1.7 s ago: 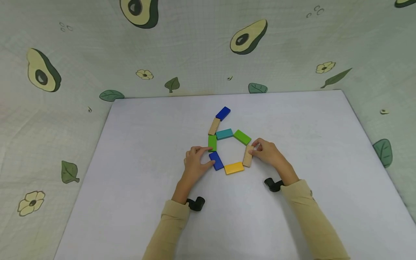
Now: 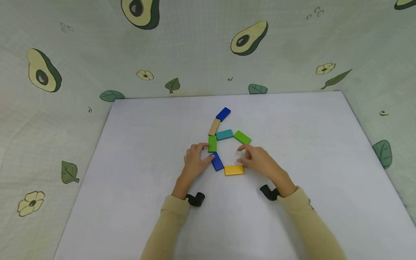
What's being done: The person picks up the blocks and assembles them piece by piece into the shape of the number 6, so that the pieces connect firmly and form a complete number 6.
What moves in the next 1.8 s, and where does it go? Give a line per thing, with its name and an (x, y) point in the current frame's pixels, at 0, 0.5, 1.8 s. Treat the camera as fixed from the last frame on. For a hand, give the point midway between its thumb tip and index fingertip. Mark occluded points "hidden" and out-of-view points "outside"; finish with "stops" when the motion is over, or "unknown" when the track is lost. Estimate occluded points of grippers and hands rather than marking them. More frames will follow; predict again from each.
left hand: (212, 150) (211, 130) (215, 130)
right hand: (240, 156) (234, 116) (231, 112)

